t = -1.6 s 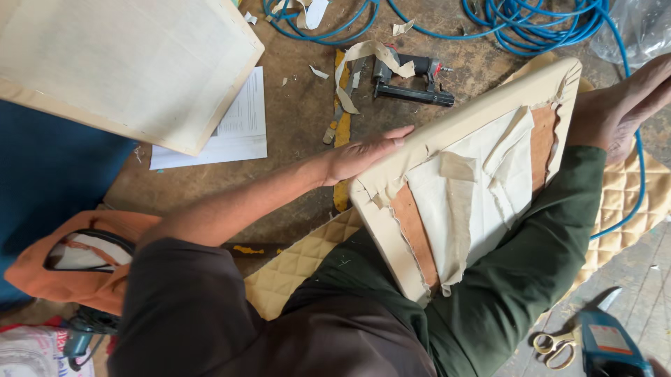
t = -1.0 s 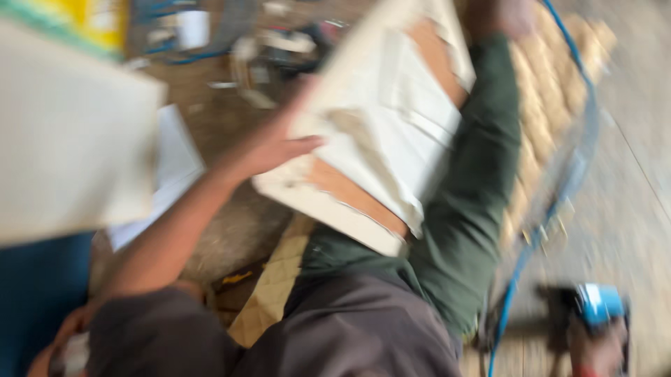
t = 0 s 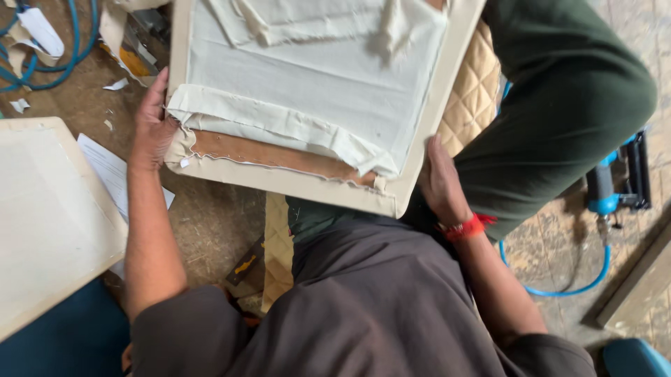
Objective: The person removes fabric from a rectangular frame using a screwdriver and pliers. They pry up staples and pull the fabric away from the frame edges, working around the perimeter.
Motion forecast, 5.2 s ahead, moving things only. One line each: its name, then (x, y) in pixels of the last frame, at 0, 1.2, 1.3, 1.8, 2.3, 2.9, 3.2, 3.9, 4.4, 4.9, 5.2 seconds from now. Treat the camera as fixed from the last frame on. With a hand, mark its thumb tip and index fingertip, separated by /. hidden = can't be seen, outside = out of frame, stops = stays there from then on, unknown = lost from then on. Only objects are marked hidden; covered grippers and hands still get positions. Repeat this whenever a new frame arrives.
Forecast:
fabric-covered rectangular frame: (312, 84) (301, 80) (312, 86) (312, 78) (296, 84) (269, 74) (272, 67) (275, 64) (259, 63) (276, 51) (247, 61)
left hand: (180, 115)/(167, 67) (182, 118)/(186, 101) (182, 121)/(194, 111) (177, 137)/(200, 129) (171, 149)/(193, 138) (152, 131)/(180, 121) (162, 127)/(182, 115) (227, 164)/(209, 137) (227, 169)/(209, 146) (227, 166)/(218, 139) (221, 173)/(200, 147)
right hand: (436, 134)/(419, 124) (420, 157)/(407, 133) (425, 161)/(413, 139) (430, 151)/(428, 125) (424, 145)/(418, 123) (403, 142)/(392, 135) (400, 134)/(409, 111) (425, 168)/(419, 167) (517, 106)/(515, 110) (530, 204)/(542, 192) (482, 221)/(511, 209)

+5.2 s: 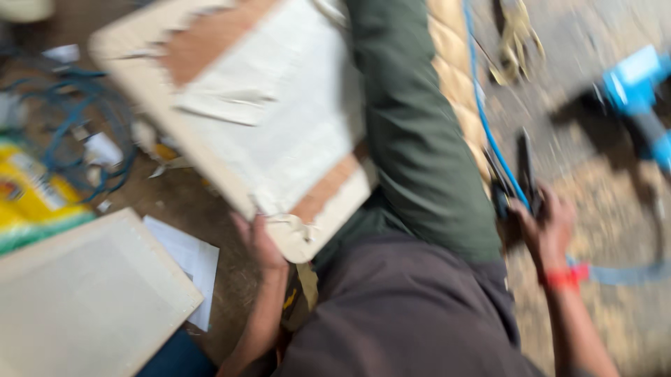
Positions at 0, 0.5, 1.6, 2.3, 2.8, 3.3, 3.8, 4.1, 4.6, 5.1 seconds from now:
fabric-covered rectangular frame: (262, 110) (291, 122) (299, 131) (255, 146) (246, 128) (259, 129) (273, 134) (280, 122) (272, 135) (284, 135)
black and yellow screwdriver: (497, 188) hidden (418, 181) (378, 189) (348, 192) (317, 183) (321, 185) (320, 189) (322, 193) (325, 195)
left hand: (259, 212)/(237, 193) (228, 222)/(241, 192) (166, 164)/(164, 152) (208, 197)/(178, 164) (229, 182)/(236, 144) (222, 210)/(237, 178) (249, 204)/(213, 184) (213, 146)/(219, 124) (219, 176)/(195, 149) (151, 59)/(127, 31)
right hand: (511, 205)/(539, 188) (495, 165)/(495, 152) (391, 207)/(386, 198) (367, 222)/(367, 210) (341, 221)/(344, 219) (309, 209)/(316, 211) (313, 211)/(318, 210) (314, 216)/(319, 217) stops

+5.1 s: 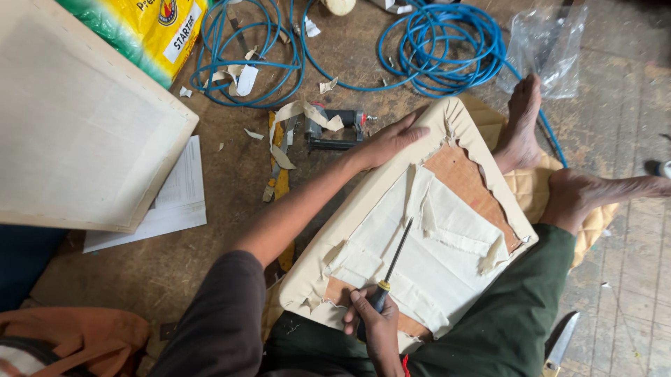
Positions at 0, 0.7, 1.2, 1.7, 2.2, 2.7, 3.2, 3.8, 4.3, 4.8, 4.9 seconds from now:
fabric-covered rectangular frame: (417, 232) (401, 227) (415, 223) (425, 244) (433, 247) (435, 247) (428, 252) (448, 247) (486, 280) (514, 276) (506, 273)
black and yellow screwdriver: (384, 286) (397, 322) (430, 327) (499, 314) (503, 326) (500, 326) (493, 330) (546, 344) outside outside outside
left hand: (423, 132)/(419, 108) (387, 169)/(373, 135) (353, 172)/(348, 150) (356, 293)/(353, 265) (337, 256)/(339, 234) (302, 212)/(315, 187) (310, 230)/(311, 181) (314, 215)/(311, 181) (351, 262)/(349, 223) outside outside
right hand: (357, 289)/(358, 294) (374, 317)/(370, 324) (412, 322)/(408, 319) (472, 313)/(478, 307) (471, 319)/(480, 312) (469, 322)/(478, 317) (461, 323)/(470, 316) (512, 335)/(525, 317) outside/(591, 368) outside outside

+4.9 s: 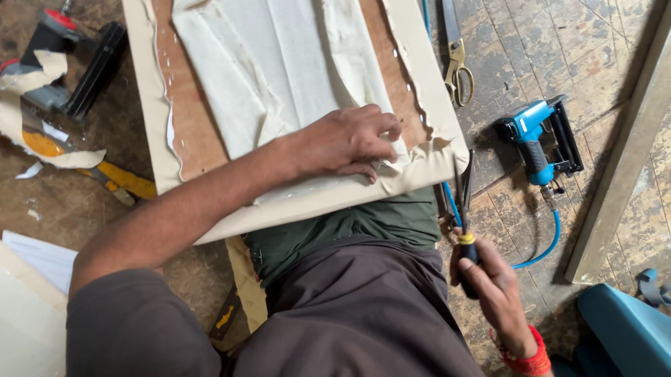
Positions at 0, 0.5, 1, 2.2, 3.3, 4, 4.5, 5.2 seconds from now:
fabric-covered rectangular frame: (294, 68) (284, 63) (288, 72) (283, 73) (268, 72) (286, 67) (286, 70) (283, 74)
black and yellow screwdriver: (467, 239) (449, 241) (446, 244) (448, 244) (449, 228) (448, 213) (438, 248) (435, 238)
left hand: (387, 180)/(390, 161) (422, 134)/(413, 131) (429, 136)/(414, 130) (441, 140)/(434, 124) (439, 132)/(438, 117) (445, 133)/(436, 119) (443, 128)/(437, 115) (444, 129)/(439, 113)
right hand: (465, 261)/(460, 230) (457, 268)/(459, 236) (456, 268)/(453, 241) (459, 266)/(456, 239) (459, 245)/(452, 223) (449, 236)/(452, 213) (447, 258)/(433, 245) (446, 246)/(433, 231)

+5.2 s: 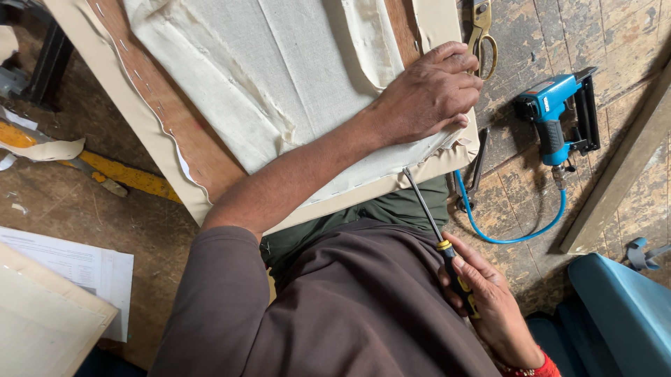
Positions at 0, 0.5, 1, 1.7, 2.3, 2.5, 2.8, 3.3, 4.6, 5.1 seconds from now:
fabric-covered rectangular frame: (273, 47) (272, 41) (272, 45) (273, 46) (276, 54) (279, 52) (280, 55) (277, 56) (281, 59) (280, 63)
black and yellow screwdriver: (445, 245) (453, 228) (441, 237) (442, 228) (445, 245) (435, 241) (440, 240) (441, 239) (437, 235) (426, 243)
left hand: (466, 125)/(463, 106) (469, 126)/(458, 109) (466, 127)/(455, 110) (474, 119)/(457, 109) (466, 83)/(482, 34) (449, 44)/outside (447, 45)/outside (447, 37)/outside (450, 34)/(452, 5) (448, 29)/(452, 6)
right hand: (456, 260)/(442, 234) (457, 241)/(454, 215) (451, 248)/(436, 230) (441, 238)/(437, 217) (446, 252)/(432, 234) (443, 250)/(428, 234) (446, 248)/(430, 232) (450, 245)/(427, 233) (437, 252)/(430, 227) (434, 258)/(423, 233)

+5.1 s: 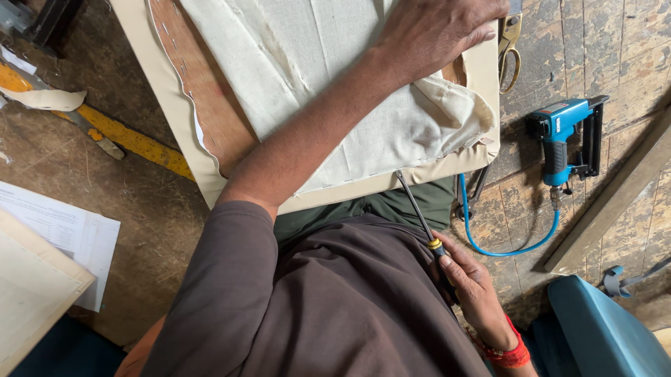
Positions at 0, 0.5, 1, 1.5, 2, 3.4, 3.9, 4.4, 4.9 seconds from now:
black and yellow screwdriver: (435, 244) (437, 235) (438, 226) (438, 217) (430, 237) (417, 234) (422, 219) (422, 221) (425, 205)
left hand: (492, 32)/(500, 9) (493, 30)/outside (492, 28)/(494, 9) (493, 27)/(494, 7) (495, 17)/outside (501, 14)/outside (502, 18)/(490, 7) (506, 11)/(490, 0) (500, 10)/outside
right hand: (442, 259)/(432, 234) (442, 248)/(435, 225) (436, 236)/(436, 215) (436, 228)/(432, 210) (437, 247)/(430, 223) (420, 242)/(413, 225) (420, 228)/(419, 211) (421, 230)/(423, 212) (419, 219)/(432, 220)

